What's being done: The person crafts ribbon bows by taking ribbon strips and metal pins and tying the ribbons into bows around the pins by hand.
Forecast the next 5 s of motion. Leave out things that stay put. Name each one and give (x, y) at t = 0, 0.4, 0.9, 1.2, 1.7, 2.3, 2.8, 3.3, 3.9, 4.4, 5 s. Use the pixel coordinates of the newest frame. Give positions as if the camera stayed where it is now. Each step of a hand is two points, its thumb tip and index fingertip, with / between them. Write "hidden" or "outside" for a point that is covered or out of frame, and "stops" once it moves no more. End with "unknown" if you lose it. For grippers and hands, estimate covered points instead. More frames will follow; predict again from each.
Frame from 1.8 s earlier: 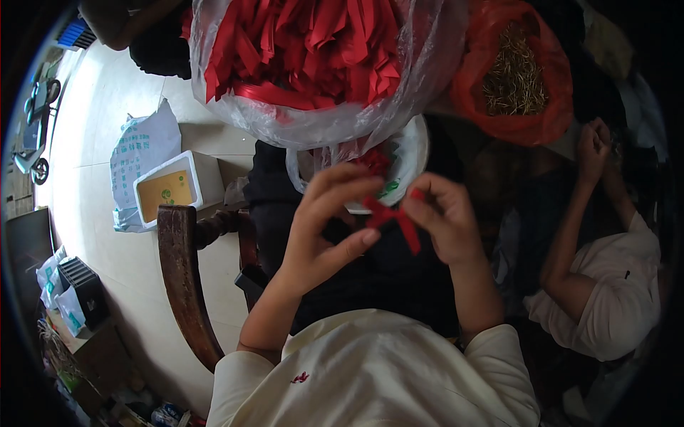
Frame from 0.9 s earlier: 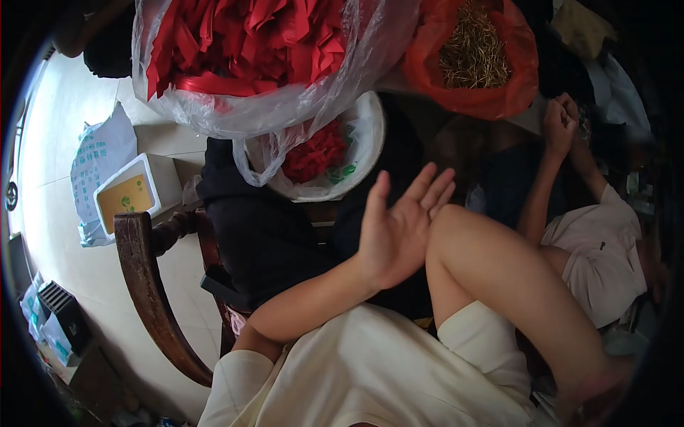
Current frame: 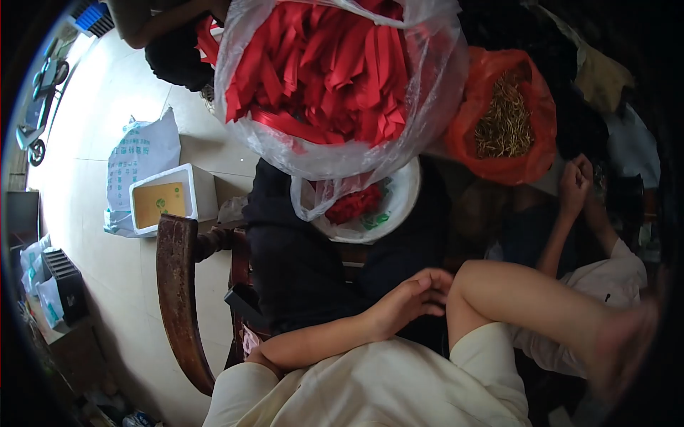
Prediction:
red ribbon strip: hidden (375, 66) (376, 69) (378, 86) (386, 171) (406, 243) (435, 232) (409, 209) (403, 237) (396, 255) (371, 242)
left hand: (425, 278)/(453, 285) (334, 244)/(354, 251) (321, 242)/(340, 246) (337, 242)/(344, 229) (371, 262)/(381, 253) (389, 224)/(412, 219) (415, 225)/(431, 231) (382, 231)/(395, 190) (399, 245)/(390, 202) (383, 254)/(390, 240) (362, 225)/(364, 214)

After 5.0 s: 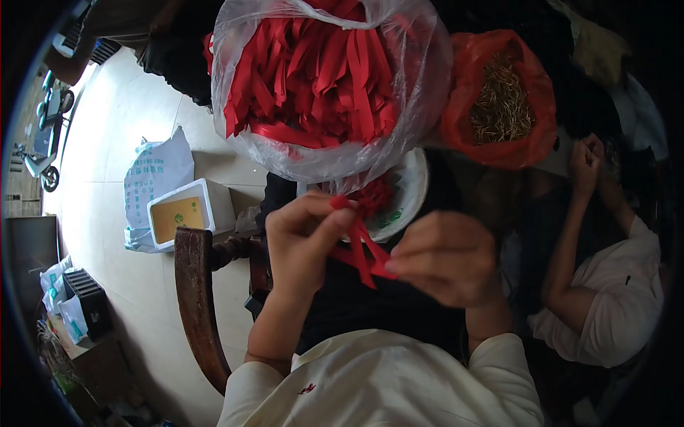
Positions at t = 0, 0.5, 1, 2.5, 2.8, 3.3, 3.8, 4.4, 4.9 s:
red ribbon strip: (356, 237) (375, 253) (374, 263) (380, 203) (393, 227) (391, 232) (401, 255) (419, 236) (401, 234)
left hand: (354, 222)/(355, 212) (381, 264)/(382, 239) (377, 261)/(378, 253) (380, 200)/(382, 191) (400, 227)/(400, 221) (396, 237)/(387, 223) (404, 267)/(401, 243) (397, 242)/(397, 225) (387, 238)/(396, 231)
right hand: (400, 273)/(398, 265) (402, 248)/(396, 228) (493, 122)/(496, 117) (421, 239)/(422, 235) (421, 223)/(423, 220) (410, 242)/(408, 229) (410, 251)/(417, 247) (426, 243)/(429, 232) (425, 234)/(418, 214)

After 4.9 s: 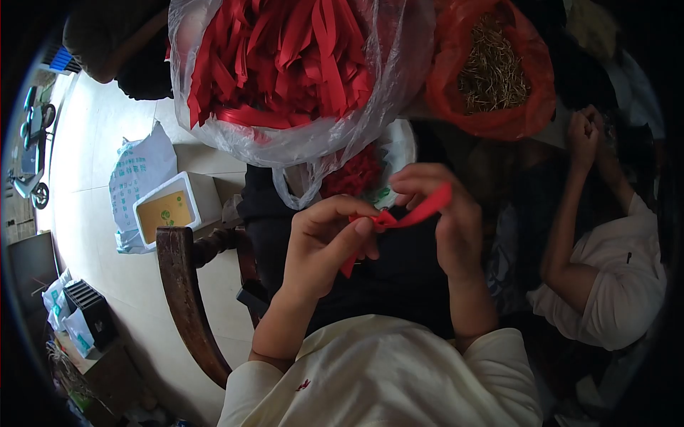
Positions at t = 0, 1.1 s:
right hand: (410, 220)/(401, 196) (396, 221)/(399, 219)

